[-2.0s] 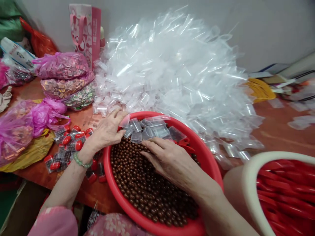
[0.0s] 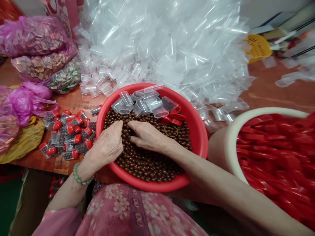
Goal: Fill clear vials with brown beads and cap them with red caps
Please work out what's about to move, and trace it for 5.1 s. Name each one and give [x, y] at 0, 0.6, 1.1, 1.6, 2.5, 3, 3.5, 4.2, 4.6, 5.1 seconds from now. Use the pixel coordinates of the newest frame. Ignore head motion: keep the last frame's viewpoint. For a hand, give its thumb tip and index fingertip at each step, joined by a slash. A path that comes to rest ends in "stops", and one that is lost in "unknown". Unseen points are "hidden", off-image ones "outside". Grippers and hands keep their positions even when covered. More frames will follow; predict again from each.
clear plastic vial: [133, 132] [132, 131] [133, 130] [130, 131] [130, 132] [130, 131] [129, 132] [127, 131] [129, 130] [136, 144]
red plastic cap: [173, 121] [173, 121] [173, 121] [173, 121] [173, 121] [173, 121] [173, 121] [165, 115] [162, 133] [151, 136]
left hand: [118, 138]/[129, 128] [134, 141]/[134, 113] [140, 139]/[140, 123] [142, 139]/[137, 134] [142, 137]/[139, 131] [141, 137]/[139, 131] [140, 136]/[137, 131] [137, 133]/[136, 131] [140, 134]/[139, 130] [154, 154]/[143, 146]
right hand: [131, 136]/[127, 133] [136, 140]/[128, 125] [139, 135]/[133, 122] [135, 136]/[141, 131] [193, 124]/[189, 126] [168, 134]/[168, 136] [216, 209]/[228, 218] [167, 117]/[165, 117] [159, 130]/[160, 131] [150, 131]/[153, 127]

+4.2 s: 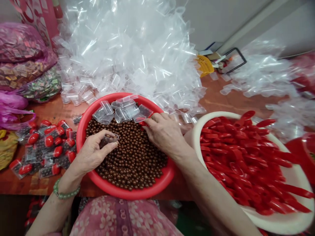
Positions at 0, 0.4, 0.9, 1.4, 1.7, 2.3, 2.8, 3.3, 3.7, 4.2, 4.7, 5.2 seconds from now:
clear plastic vial: [109, 141] [110, 140] [118, 154] [112, 152] [114, 151] [117, 145] [114, 148] [113, 149] [114, 149] [113, 149] [113, 152] [113, 145]
red plastic cap: [144, 123] [140, 141] [130, 147] [122, 162] [126, 160] [131, 132] [110, 139] [110, 136] [111, 138] [112, 138] [112, 142] [110, 136]
left hand: [118, 142]/[117, 140] [120, 143]/[120, 139] [134, 163]/[124, 155] [127, 165]/[121, 150] [124, 160]/[123, 149] [126, 154]/[127, 141] [124, 159]/[124, 152] [97, 126]/[124, 150] [105, 128]/[125, 150] [110, 130]/[123, 149] [115, 137]/[123, 153] [118, 145]/[123, 155]
right hand: [146, 125]/[144, 124] [138, 138]/[139, 138] [129, 140]/[132, 136] [129, 161]/[120, 161] [133, 159]/[128, 159] [133, 134]/[135, 127] [112, 141]/[116, 136] [111, 138]/[110, 135] [111, 139]/[109, 134] [112, 141]/[109, 137] [114, 143]/[112, 141] [114, 136]/[114, 132]

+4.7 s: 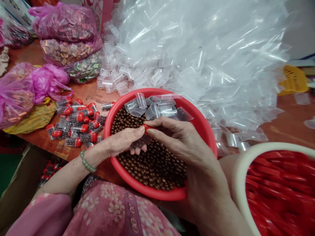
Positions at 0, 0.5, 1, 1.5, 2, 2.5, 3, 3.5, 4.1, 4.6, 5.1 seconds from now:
clear plastic vial: [141, 140] [145, 132] [148, 136] [149, 138] [150, 141] [146, 136] [142, 134] [141, 134] [137, 136] [108, 127] [86, 122]
red plastic cap: [146, 128] [147, 122] [151, 125] [151, 128] [153, 132] [150, 128] [147, 122] [145, 122] [137, 125] [110, 118] [55, 107]
left hand: [149, 126]/[149, 145] [155, 133]/[150, 146] [153, 140]/[152, 147] [152, 141]/[152, 149] [157, 145]/[151, 154] [157, 138]/[148, 147] [149, 126]/[153, 135] [146, 124]/[149, 134] [154, 135]/[151, 132] [112, 122]/[114, 125] [61, 109]/[59, 102]
right hand: [147, 130]/[144, 129] [149, 124]/[150, 121] [155, 127]/[155, 121] [156, 129]/[155, 126] [155, 135]/[154, 133] [150, 131]/[153, 130] [132, 146]/[145, 115] [132, 139]/[143, 114] [129, 140]/[135, 117] [122, 147]/[125, 118] [145, 137]/[145, 135]

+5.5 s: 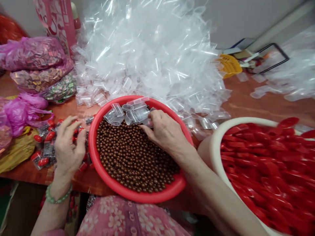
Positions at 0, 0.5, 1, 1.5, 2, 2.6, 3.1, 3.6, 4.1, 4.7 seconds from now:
clear plastic vial: [54, 146] [39, 145] stops
clear plastic vial: [147, 122] [137, 140] [142, 143] [129, 144] [130, 142] [126, 144] [124, 142] [124, 141] [127, 140] [124, 143]
left hand: [82, 131]/[82, 123] [115, 143]/[117, 136] [119, 143]/[117, 133] [117, 146]/[123, 136] [128, 146]/[131, 129] [134, 152]/[136, 145] [133, 150]/[134, 140] [137, 151]/[133, 143] [138, 149]/[136, 141] [137, 156]/[134, 146]
right hand: [144, 125]/[148, 121] [137, 145]/[133, 143] [139, 150]/[142, 143] [128, 149]/[127, 146] [127, 154]/[124, 142] [129, 152]/[124, 139] [127, 150]/[134, 142] [142, 154]/[141, 146] [141, 150]/[141, 137] [128, 149]/[130, 144]

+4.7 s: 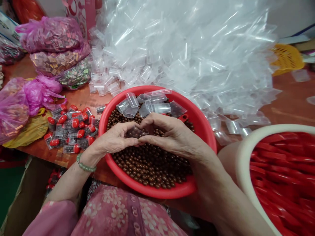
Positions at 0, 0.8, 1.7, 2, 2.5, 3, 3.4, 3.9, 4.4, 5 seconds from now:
clear plastic vial: [136, 132] [146, 127] [125, 131] [123, 128] [124, 131] [124, 134] [121, 133] [120, 134] [115, 131] [113, 140]
red plastic cap: [170, 119] [170, 119] [147, 135] [143, 132] [153, 121] [132, 127] [131, 127] [129, 128] [125, 124] [124, 125]
left hand: [149, 146]/[146, 137] [145, 134]/[144, 129] [143, 135]/[143, 127] [142, 131]/[141, 129] [145, 137]/[141, 133] [146, 143]/[143, 142] [146, 141]/[138, 144] [144, 141]/[137, 143] [141, 135]/[137, 141] [140, 126]/[140, 139]
right hand: [139, 138]/[143, 133] [187, 122]/[185, 122] [152, 135]/[150, 134] [143, 136]/[145, 132] [150, 126]/[148, 117] [137, 130]/[130, 121] [136, 130]/[129, 123] [135, 131]/[129, 126] [123, 141]/[127, 116] [125, 141]/[126, 116]

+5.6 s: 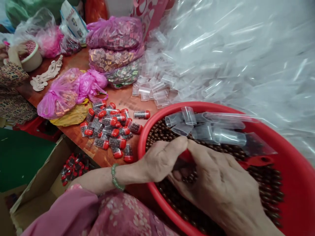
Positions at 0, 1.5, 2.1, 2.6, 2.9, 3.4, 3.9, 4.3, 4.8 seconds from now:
clear plastic vial: [180, 164] [93, 117] stops
red plastic cap: [186, 156] [96, 115] stops
clear plastic vial: [229, 138] [228, 162] [184, 155] [198, 156] [203, 157] [197, 152] [202, 147] [202, 149] [195, 146]
red plastic cap: [257, 162] [257, 162] [257, 162] [257, 162] [257, 162] [257, 162] [259, 158] [245, 161] [240, 165]
right hand: [170, 164]/[188, 139] [223, 166]/[225, 160] [177, 160]/[177, 153] [198, 167]/[191, 149] [207, 168]/[198, 153] [229, 166]/[228, 147] [274, 168]/[247, 157] [252, 163]/[236, 158] [266, 167]/[256, 157]

